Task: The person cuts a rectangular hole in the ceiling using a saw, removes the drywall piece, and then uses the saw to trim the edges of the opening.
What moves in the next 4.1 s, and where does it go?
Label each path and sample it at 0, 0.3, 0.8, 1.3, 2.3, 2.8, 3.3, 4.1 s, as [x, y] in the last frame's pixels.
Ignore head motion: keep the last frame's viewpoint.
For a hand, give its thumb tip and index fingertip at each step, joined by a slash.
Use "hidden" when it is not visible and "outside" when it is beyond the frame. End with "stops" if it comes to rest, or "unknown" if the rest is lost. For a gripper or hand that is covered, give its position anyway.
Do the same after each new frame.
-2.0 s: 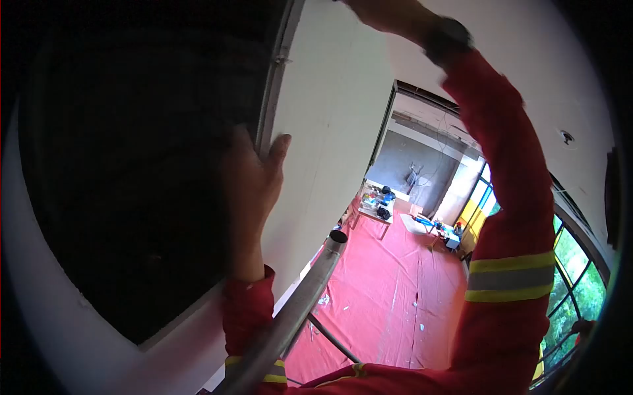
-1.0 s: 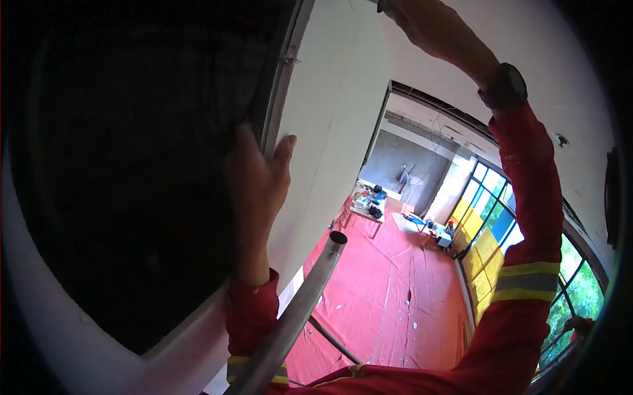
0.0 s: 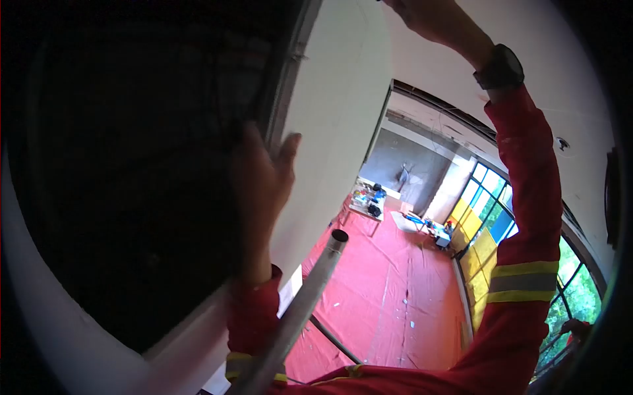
right hand: [389, 1]/[399, 4] outside [408, 9]/[410, 7] outside [408, 5]/[415, 7] outside outside outside

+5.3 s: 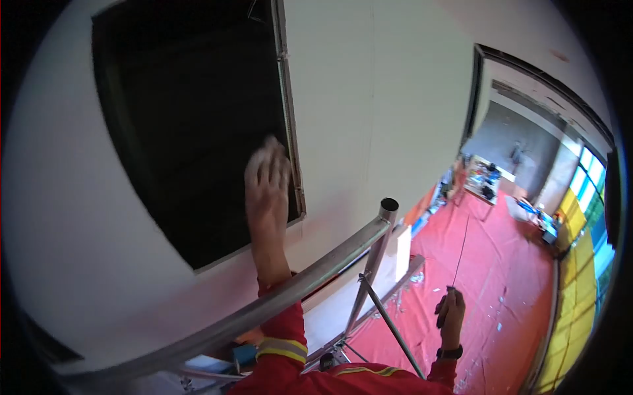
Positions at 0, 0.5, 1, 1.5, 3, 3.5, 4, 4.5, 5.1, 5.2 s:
thin hand saw with wrapped handle: [457, 272] [414, 290] [321, 235] outside outside outside outside outside [194, 80] [255, 112]
left hand: [264, 188]/[260, 146] [288, 327]/[293, 309] [333, 293]/[328, 283] [210, 5]/[185, 7] outside outside outside outside [243, 165]/[216, 147] [313, 181]/[283, 156]
right hand: [454, 291]/[447, 289] [410, 310]/[407, 310] [342, 327]/[348, 301] [401, 263]/[408, 249] [377, 271]/[370, 268] [377, 270]/[371, 266] [376, 271]/[370, 270] [377, 269]/[371, 266] [405, 230]/[398, 222] [384, 221]/[383, 193]

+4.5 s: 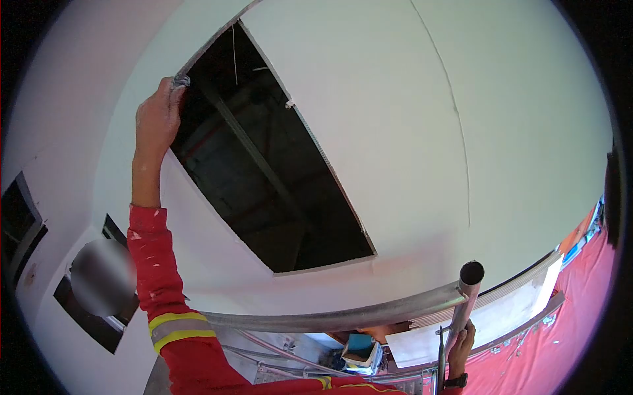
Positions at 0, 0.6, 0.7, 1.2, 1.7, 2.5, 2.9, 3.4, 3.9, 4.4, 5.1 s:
thin hand saw with wrapped handle: [201, 53] [199, 160] [253, 176] [302, 45] outside outside outside outside [260, 4] [265, 3] outside
left hand: [181, 85]/[175, 84] [242, 226]/[238, 203] [310, 248]/[293, 214] [387, 264]/[360, 227] [361, 304]/[353, 301] [363, 307]/[357, 305] [361, 309]/[354, 309] [361, 309]/[354, 310] [304, 227]/[298, 200] [277, 52]/[297, 69] [281, 52]/[295, 67]
right hand: [465, 329]/[465, 321] [479, 316]/[480, 299] [417, 310]/[429, 275] [402, 79]/[380, 53] outside outside outside outside outside outside outside

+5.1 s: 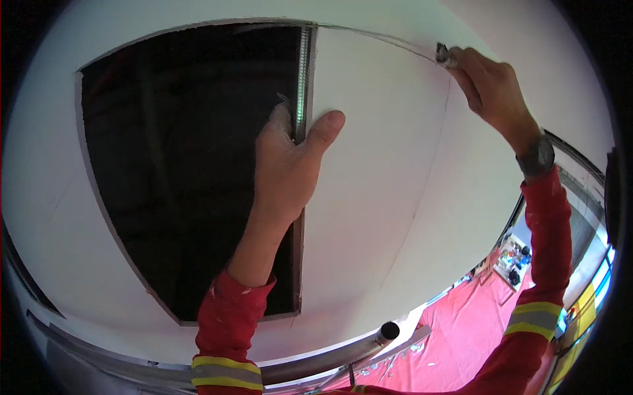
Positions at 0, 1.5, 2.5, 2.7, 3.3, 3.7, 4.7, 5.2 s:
thin hand saw with wrapped handle: [401, 40] [354, 31] [358, 32] [406, 44] [382, 36] [394, 38] [369, 32] [424, 54]
right hand: [446, 61]/[437, 41] [424, 61]/[414, 43] [422, 59]/[412, 44] [457, 73]/[452, 56] [437, 64]/[429, 45] [442, 67]/[444, 55] [426, 65]/[426, 52] [465, 83]/[469, 72]

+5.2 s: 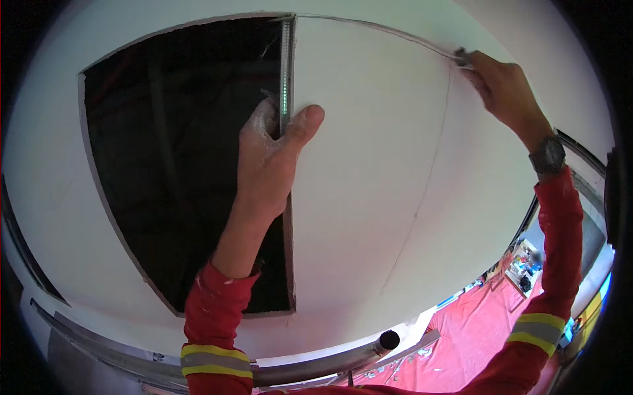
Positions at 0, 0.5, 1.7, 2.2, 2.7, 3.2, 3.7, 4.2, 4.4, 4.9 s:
thin hand saw with wrapped handle: [420, 40] [504, 96] [448, 46] [394, 1] [388, 21] [509, 74] [442, 379] outside outside outside
left hand: [320, 106]/[310, 113] [317, 104]/[307, 116] [315, 117]/[301, 117] [309, 110]/[296, 113] [313, 110]/[300, 112] [309, 110]/[298, 111] [253, 130]/[283, 125] [322, 233]/[302, 208] [317, 230]/[300, 204] [314, 224]/[299, 200]
right hand: [467, 70]/[471, 58] [509, 113]/[508, 90] [450, 52]/[426, 33] [361, 9]/outside [358, 16]/[357, 8] [512, 83]/[503, 67] [479, 346]/[463, 339] outside/[360, 392] outside outside

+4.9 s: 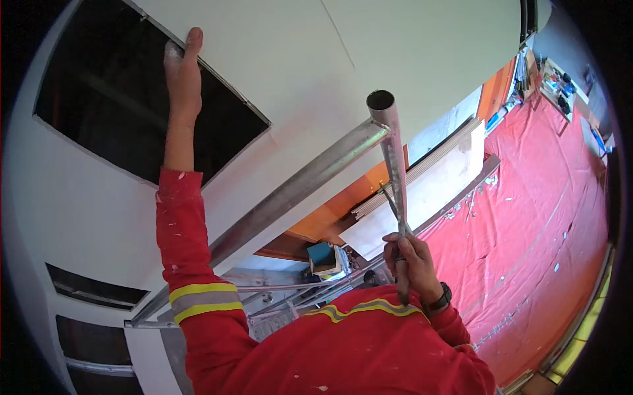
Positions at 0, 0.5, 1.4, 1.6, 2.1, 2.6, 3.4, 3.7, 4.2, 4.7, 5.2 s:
thin hand saw with wrapped handle: [401, 227] [412, 208] [405, 120] [405, 119] [409, 118] [405, 116] [395, 117] [391, 109] [396, 88] [401, 87] [396, 84]
left hand: [196, 28]/[196, 30] [201, 29]/[194, 30] [210, 33]/[190, 29] [209, 30]/[192, 29] [210, 34]/[193, 31] [202, 34]/[187, 39] [217, 24]/[205, 25] [222, 18]/[204, 20] [221, 29]/[206, 18] [229, 30]/[211, 17] [222, 30]/[207, 16]
right hand: [403, 238]/[384, 236] [417, 205]/[410, 194] [395, 109]/[391, 109] [396, 108]/[391, 108] [386, 94]/[388, 108] [366, 80]/[374, 98] [358, 78]/[364, 92] [357, 74]/[361, 88] [359, 68]/[367, 83] stops

